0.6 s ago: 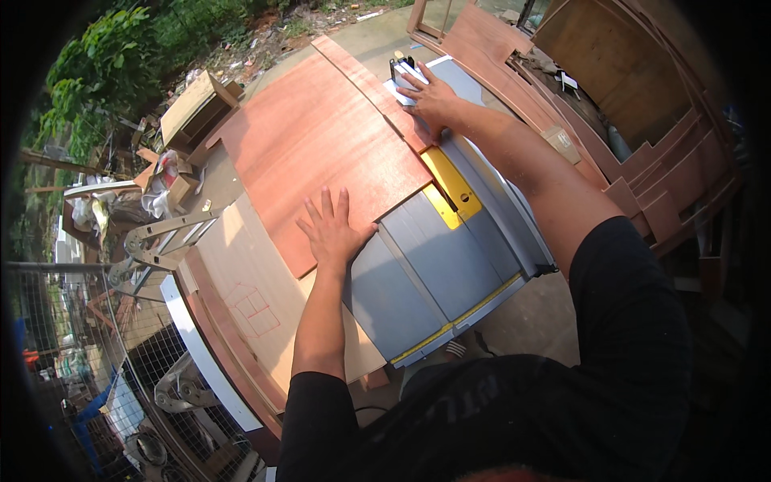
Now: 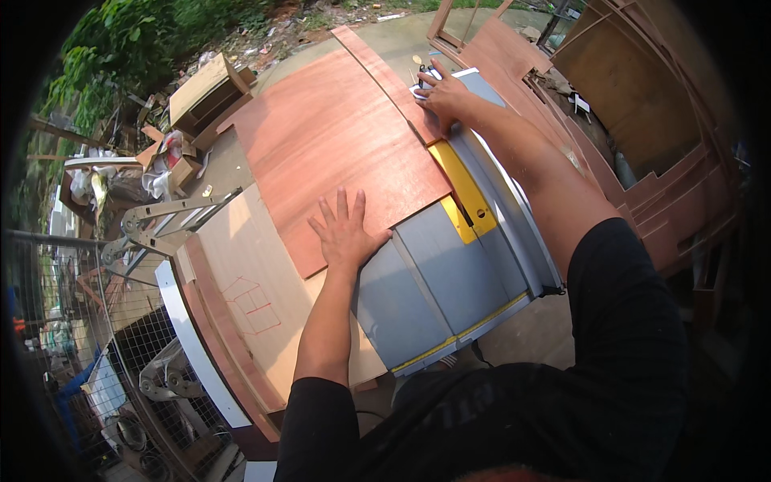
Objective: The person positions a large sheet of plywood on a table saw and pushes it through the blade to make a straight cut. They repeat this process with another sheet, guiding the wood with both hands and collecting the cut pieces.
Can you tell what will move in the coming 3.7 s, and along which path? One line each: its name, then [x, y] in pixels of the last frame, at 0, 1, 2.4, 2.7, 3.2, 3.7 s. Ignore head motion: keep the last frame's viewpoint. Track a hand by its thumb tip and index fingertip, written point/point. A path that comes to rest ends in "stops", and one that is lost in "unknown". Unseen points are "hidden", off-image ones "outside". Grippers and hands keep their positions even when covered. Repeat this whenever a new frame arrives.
large reddish plywood sheet: [337, 157] hidden [267, 213] [294, 189] [305, 184] [286, 184]
narrow plywood strip: [388, 80] [401, 96] [195, 40] [229, 257] [218, 289] [235, 290]
right hand: [450, 135]/[419, 99] [428, 102]/[409, 91] [47, 215]/[34, 209] [225, 362]/[218, 363] [272, 381]/[267, 371] [376, 236]/[391, 208]

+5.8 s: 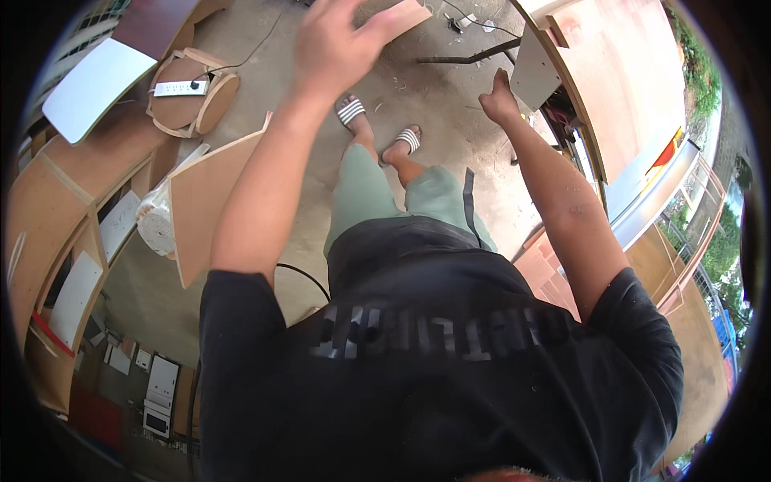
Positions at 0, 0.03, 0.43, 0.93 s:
left hand: [396, 16]/outside [346, 44]/[329, 20] [306, 237]/[297, 239] [337, 174]/[331, 179]
right hand: [477, 96]/[498, 72] [476, 94]/[497, 71] [503, 114]/[534, 113] [500, 93]/[518, 85]

